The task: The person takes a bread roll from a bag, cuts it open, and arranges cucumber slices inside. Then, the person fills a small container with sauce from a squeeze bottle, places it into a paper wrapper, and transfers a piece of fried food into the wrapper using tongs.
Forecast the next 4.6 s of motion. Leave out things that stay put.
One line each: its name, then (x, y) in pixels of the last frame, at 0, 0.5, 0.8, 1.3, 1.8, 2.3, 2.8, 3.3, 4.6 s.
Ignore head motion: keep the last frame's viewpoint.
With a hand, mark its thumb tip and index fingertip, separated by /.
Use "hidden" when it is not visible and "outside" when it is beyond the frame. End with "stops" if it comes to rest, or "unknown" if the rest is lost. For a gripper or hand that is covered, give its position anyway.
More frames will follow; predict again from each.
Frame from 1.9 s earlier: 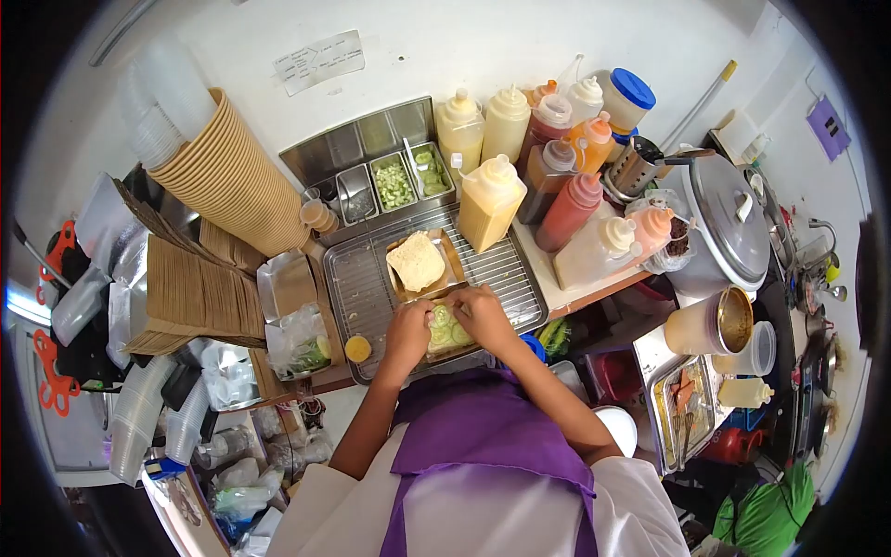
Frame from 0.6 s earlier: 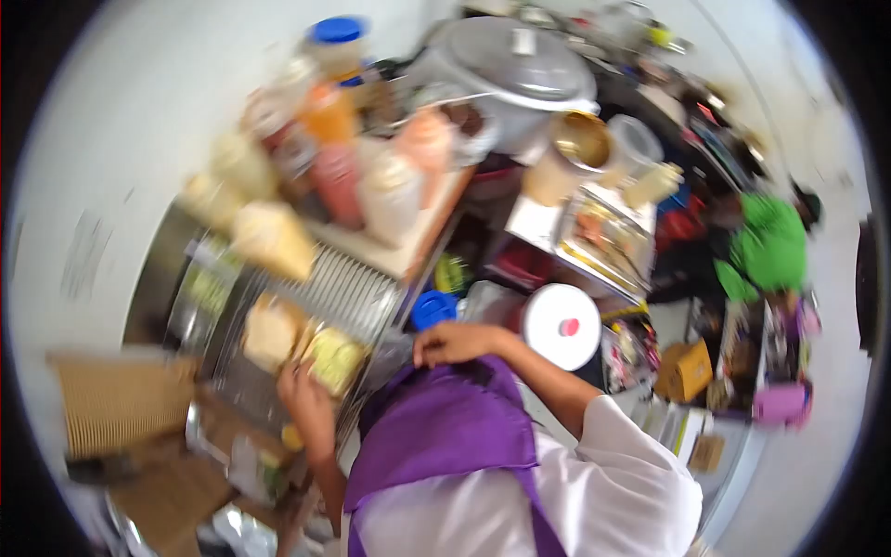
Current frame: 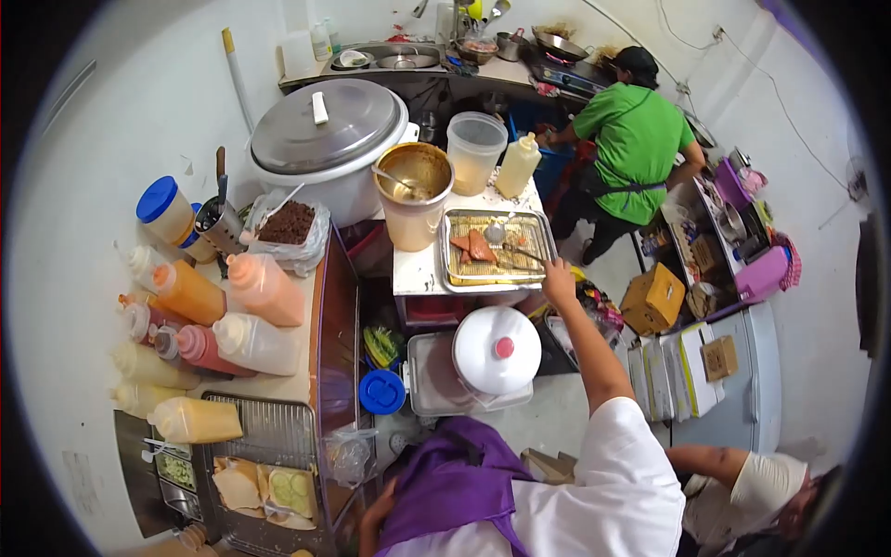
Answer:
foil-lined kraft takeout box: outside outside outside outside outside outside outside outside (271, 539)
left hand: (404, 487)/(402, 471) (446, 515)/(436, 494) (338, 526)/(308, 538) (295, 533)/(279, 544) outside outside outside outside outside
right hand: (546, 277)/(546, 264) (504, 333)/(494, 322) (482, 429)/(469, 435) (336, 465)/(331, 461) (275, 485)/(269, 472) outside outside unknown

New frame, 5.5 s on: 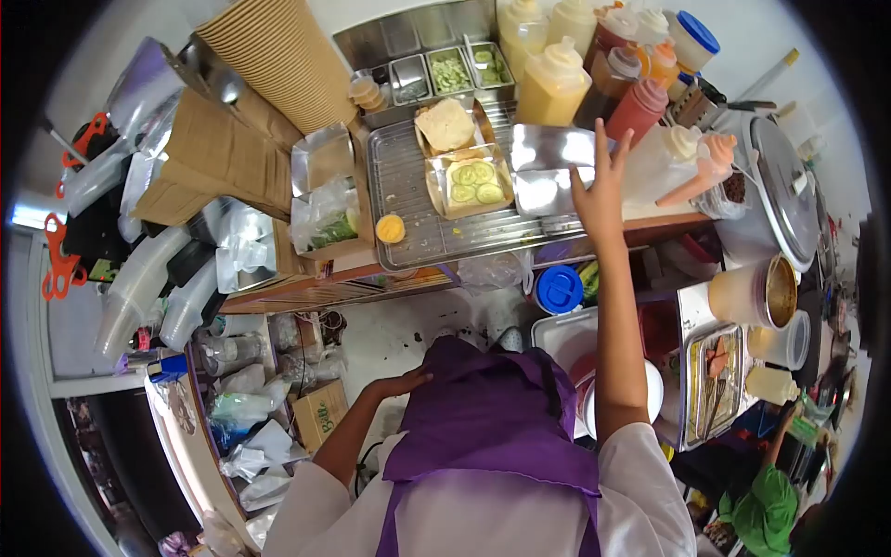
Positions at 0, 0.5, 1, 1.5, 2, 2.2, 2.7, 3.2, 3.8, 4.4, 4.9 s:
foil-lined kraft takeout box: (554, 170) (571, 165) (571, 165) (571, 165) (571, 165) (571, 165) (571, 165) (571, 165) (565, 156) (559, 161) (574, 165)
purple checkered paper wrapper: hidden hidden hidden hidden hidden (519, 357) (528, 212) (561, 168) (561, 166) (560, 183) (571, 179)
left hand: (434, 374)/(430, 367) (490, 348)/(495, 349) (482, 283)/(482, 279) (488, 265)/(485, 261) (507, 303)/(509, 304) (525, 358)/(540, 366) (541, 251)/(530, 266) (548, 180)/(541, 149) (538, 179)/(538, 152) (539, 181)/(534, 175) (528, 199)/(522, 187)
right hand: (572, 165)/(600, 119) (546, 308)/(555, 299) (482, 407)/(488, 406) (482, 407)/(487, 405) (491, 405)/(499, 401) (531, 384)/(544, 382) (595, 269)/(599, 241) (627, 169)/(611, 155) (603, 174)/(600, 158) (591, 198)/(590, 195) (585, 207)/(587, 193)

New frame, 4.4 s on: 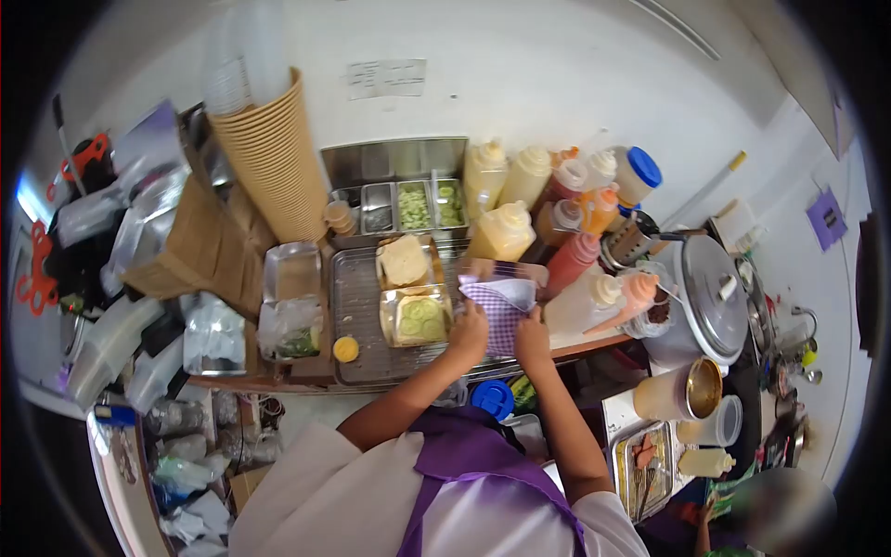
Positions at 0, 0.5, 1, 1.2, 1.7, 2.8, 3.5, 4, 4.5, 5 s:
clear sauce cup with hinged lid: hidden hidden hidden hidden hidden hidden hidden (262, 355) (404, 311) (413, 268)
left hand: (478, 319)/(475, 313) (467, 335)/(463, 323) (472, 324)/(466, 309) (475, 393)/(470, 378) (325, 495)/(337, 485) (213, 473)/(216, 458) (242, 433)/(248, 413) (282, 384)/(292, 323) (425, 343)/(414, 290) (426, 292)/(413, 252)
right hand: (523, 333)/(522, 330) (517, 340)/(520, 327) (524, 334)/(524, 327) (522, 343)/(518, 333) (390, 454)/(378, 440) (256, 5)/(263, 1) outside (299, 387)/(286, 367) (498, 255)/(552, 222) (487, 240)/(526, 225)

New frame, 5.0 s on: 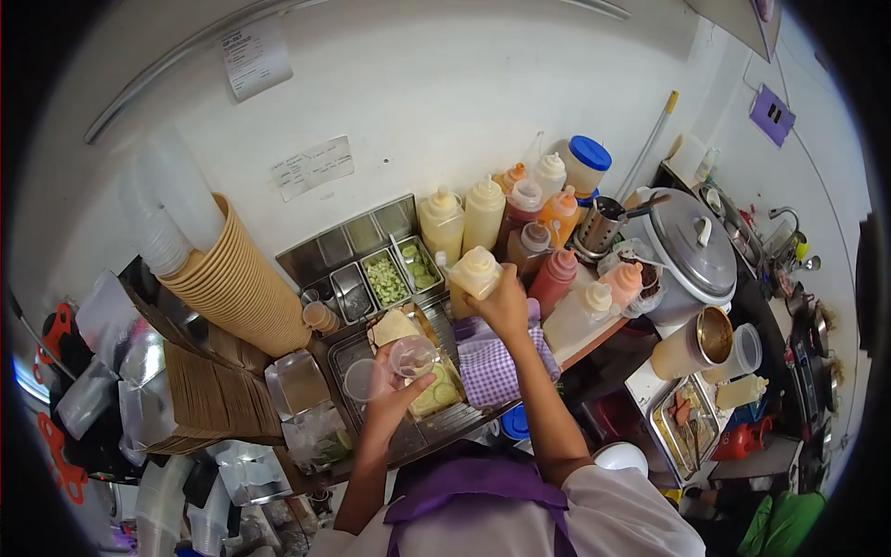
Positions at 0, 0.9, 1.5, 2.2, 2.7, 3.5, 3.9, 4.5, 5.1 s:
clear sauce cup with hinged lid: (412, 358) (361, 348) (369, 350) (379, 345) (378, 341) (395, 288) (391, 301) (381, 353) (393, 365)
large yellow sauce squeeze bottle: (475, 280) (401, 226) (406, 218) (417, 214) (419, 220) (463, 240) (458, 239) (470, 252) (469, 260)
left hand: (433, 377)/(406, 342) (388, 372)/(349, 335) (397, 373)/(359, 327) (404, 371)/(369, 321) (404, 366)/(367, 316) (413, 306)/(393, 271) (409, 317)/(389, 288) (398, 371)/(377, 342) (410, 384)/(390, 352)
right hand: (468, 296)/(500, 268) (405, 268)/(386, 257) (412, 254)/(395, 252) (425, 249)/(408, 247) (429, 254)/(412, 239) (451, 244)/(486, 224) (444, 241)/(479, 223) (462, 258)/(496, 245) (460, 274)/(493, 256)

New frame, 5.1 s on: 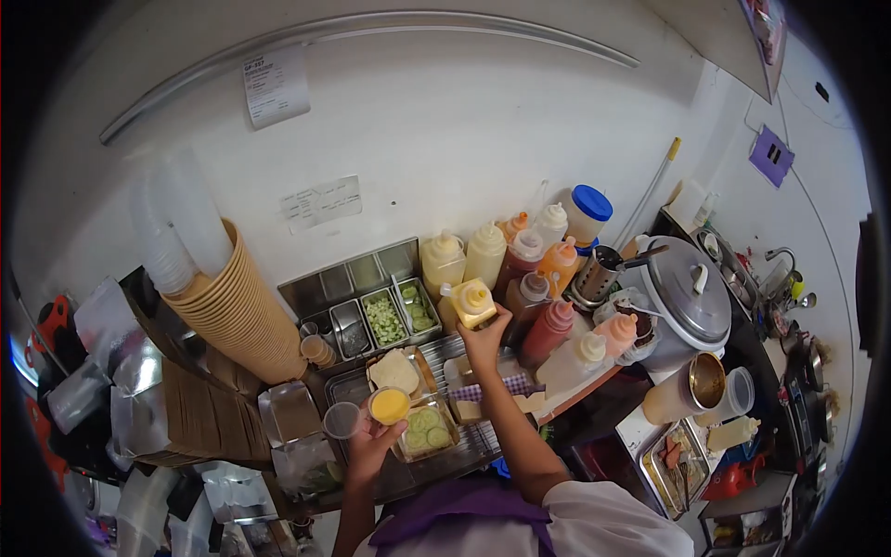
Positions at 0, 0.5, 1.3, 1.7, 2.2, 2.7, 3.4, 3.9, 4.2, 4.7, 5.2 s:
clear sauce cup with hinged lid: (388, 405) (409, 394) (471, 406) (514, 419) (531, 454) (515, 473) (506, 482) (518, 473) (523, 463) (529, 430) (521, 413)
left hand: (404, 424)/(386, 393) (425, 415)/(403, 375) (481, 427)/(464, 383) (518, 439)/(516, 399) (521, 458)/(530, 435) (505, 457)/(516, 457) (506, 468)/(501, 463) (520, 458)/(514, 451) (522, 447)/(513, 444) (535, 447)/(524, 421) (510, 412)/(511, 406)
right hand: (458, 319)/(491, 304) (437, 336)/(463, 292) (487, 386)/(487, 383) (529, 400)/(521, 403) (550, 434)/(542, 446) (535, 459)/(528, 473) (522, 454)/(510, 473) (536, 430)/(527, 450) (534, 420)/(526, 441) (535, 387)/(530, 411) (517, 366)/(519, 395)

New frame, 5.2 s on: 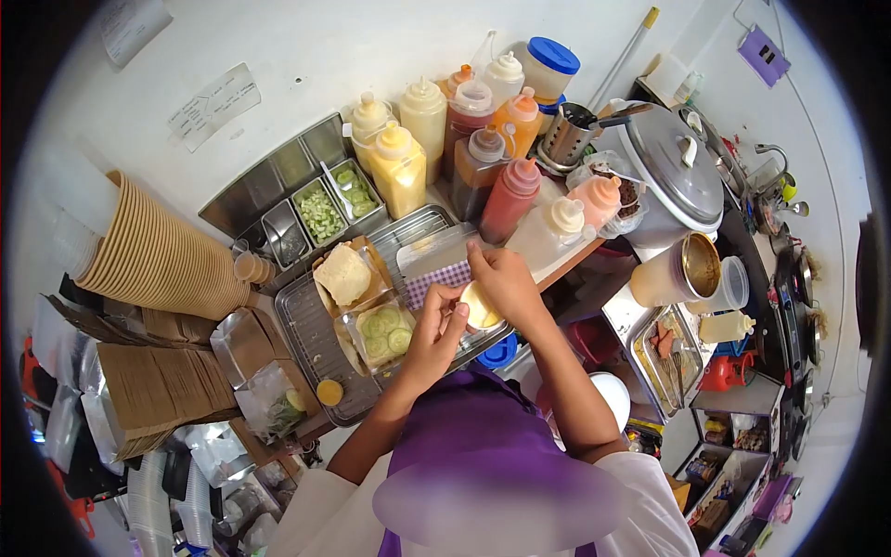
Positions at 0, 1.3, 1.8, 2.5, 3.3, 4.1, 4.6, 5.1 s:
foil-lined kraft takeout box: (443, 272) (470, 299) (465, 294) (582, 370) (612, 323) (622, 309) (637, 321) (646, 340)
purple checkered paper wrapper: (439, 283) (479, 305) (473, 306) (601, 382) (627, 338) (638, 323) (647, 332) (653, 347)
clear sauce cup with hinged lid: (482, 305) (444, 333) (448, 330) (562, 385) (608, 348) (615, 335) (624, 338) (633, 344)
reddish-brown fried food slice: (664, 344) (664, 344) (664, 344) (664, 344) (664, 344) (664, 344) (664, 344) (651, 359)
left hand: (466, 306)/(467, 297) (449, 368)/(454, 356) (454, 359)/(455, 354) (570, 393)/(562, 375) (615, 343)/(608, 338) (624, 331)/(615, 326) (632, 335)/(626, 330) (641, 343)/(636, 337)
right hand: (469, 244)/(479, 281) (441, 325)/(448, 318) (514, 302)/(521, 300) (643, 389)/(642, 384) (676, 391)/(664, 403) (670, 361)/(661, 361) (679, 373)/(674, 374) (700, 398)/(693, 401)

